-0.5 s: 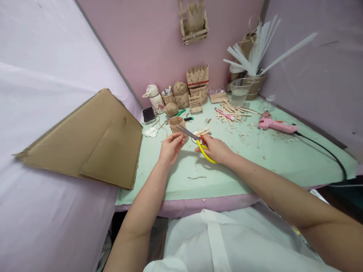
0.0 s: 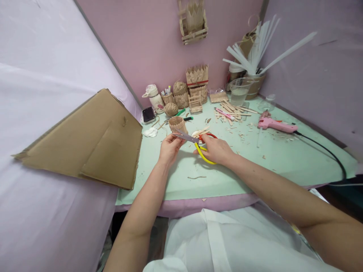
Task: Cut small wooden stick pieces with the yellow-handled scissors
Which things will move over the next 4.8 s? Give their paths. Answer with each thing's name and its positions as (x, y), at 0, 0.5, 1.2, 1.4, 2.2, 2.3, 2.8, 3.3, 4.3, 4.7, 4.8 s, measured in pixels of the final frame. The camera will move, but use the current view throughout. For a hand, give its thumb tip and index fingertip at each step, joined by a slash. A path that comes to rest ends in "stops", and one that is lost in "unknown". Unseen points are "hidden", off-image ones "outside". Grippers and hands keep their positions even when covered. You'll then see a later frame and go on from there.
yellow-handled scissors: (196, 141) (197, 142) (201, 136) (206, 131) (205, 133) (206, 132) (207, 132) (210, 128) (195, 142) stops
small wooden stick piece: (181, 138) (181, 138) (185, 136) (190, 142) (194, 146) (194, 146) (194, 145) (195, 145) (183, 139) stops
left hand: (183, 137)/(181, 135) (183, 138)/(181, 136) (187, 139)/(185, 136) (193, 144)/(190, 139) (196, 146)/(193, 143) (196, 146)/(193, 142) (196, 145)/(194, 143) (197, 145)/(197, 147) (184, 137)/(183, 137) stops
right hand: (195, 150)/(201, 141) (195, 150)/(200, 142) (196, 144)/(203, 142) (197, 144)/(201, 138) (196, 147)/(202, 140) (196, 147)/(201, 141) (196, 145)/(203, 140) (197, 141)/(205, 138) (194, 152)/(199, 143) stops

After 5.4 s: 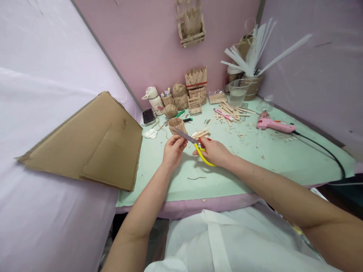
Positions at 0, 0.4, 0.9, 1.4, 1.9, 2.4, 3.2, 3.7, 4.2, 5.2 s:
yellow-handled scissors: (196, 143) (197, 142) (196, 144) (196, 144) (196, 145) (202, 135) (201, 135) (196, 143) (197, 144) (204, 134)
small wooden stick piece: (183, 139) (183, 137) (181, 140) (182, 140) (181, 140) (186, 141) (190, 144) (180, 140) (181, 141) (189, 143)
left hand: (185, 138)/(183, 138) (183, 138)/(181, 138) (183, 140)/(180, 139) (183, 139)/(182, 138) (183, 139)/(183, 138) (187, 140)/(186, 141) (191, 142)/(189, 143) (183, 139)/(180, 138) (183, 139)/(180, 139) (190, 141)/(190, 142)
right hand: (194, 151)/(200, 146) (195, 152)/(200, 146) (193, 155)/(200, 147) (194, 154)/(201, 146) (194, 153)/(200, 146) (196, 144)/(203, 142) (196, 147)/(201, 141) (195, 154)/(200, 144) (195, 154)/(200, 145) (196, 145)/(201, 140)

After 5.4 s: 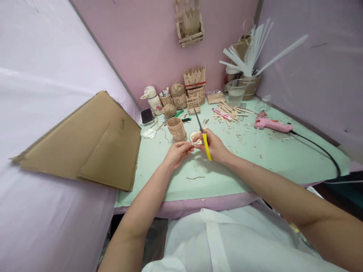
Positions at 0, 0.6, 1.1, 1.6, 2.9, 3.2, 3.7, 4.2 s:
yellow-handled scissors: (204, 134) (202, 135) (195, 141) stops
small wooden stick piece: (192, 146) (192, 145) (179, 138) stops
left hand: (193, 144)/(193, 146) (193, 144)/(192, 145) (181, 137)/(180, 137) stops

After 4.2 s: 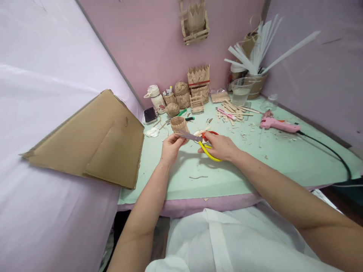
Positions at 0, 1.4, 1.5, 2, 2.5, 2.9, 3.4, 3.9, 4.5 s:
yellow-handled scissors: (200, 141) (200, 142) (200, 142) (207, 131) (207, 134) (206, 135) (199, 140) stops
small wooden stick piece: (182, 138) (181, 140) (181, 140) (188, 138) (196, 144) (197, 144) (182, 138) stops
left hand: (185, 137)/(184, 137) (185, 140)/(184, 138) (185, 139)/(184, 138) (189, 138)/(189, 139) (197, 143)/(198, 146) (198, 145)/(198, 146) (185, 137)/(185, 136) stops

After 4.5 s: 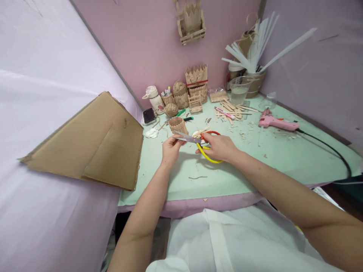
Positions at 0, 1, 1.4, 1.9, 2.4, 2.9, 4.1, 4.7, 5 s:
yellow-handled scissors: (199, 141) (199, 141) (197, 141) (197, 141) (199, 139) (204, 136) (197, 141) stops
small wooden stick piece: (180, 140) (182, 138) (181, 138) (181, 139) (183, 137) (195, 145) (181, 139) stops
left hand: (184, 138)/(184, 138) (183, 136)/(183, 137) (183, 137)/(183, 137) (183, 137)/(182, 137) (184, 136)/(184, 137) (197, 145)/(197, 146) (183, 137)/(181, 136) stops

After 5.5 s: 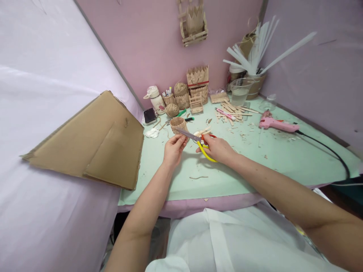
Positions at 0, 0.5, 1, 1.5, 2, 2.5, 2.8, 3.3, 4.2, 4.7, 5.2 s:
yellow-handled scissors: (199, 141) (209, 132) (206, 133) (199, 141) (199, 141) (199, 142) (200, 141) (200, 141) (199, 142) (202, 139) (206, 136)
small wooden stick piece: (184, 137) (196, 145) (197, 145) (182, 139) (182, 138) (182, 139) (183, 138) (181, 139) (180, 140) (185, 139) (196, 147)
left hand: (187, 137)/(185, 137) (196, 142)/(198, 144) (199, 145)/(199, 146) (185, 137)/(185, 137) (184, 137)/(185, 136) (186, 137)/(186, 137) (187, 137)/(186, 137) (185, 138)/(185, 137) (184, 139)/(185, 138) (188, 140)/(188, 140) (198, 147)/(197, 150)

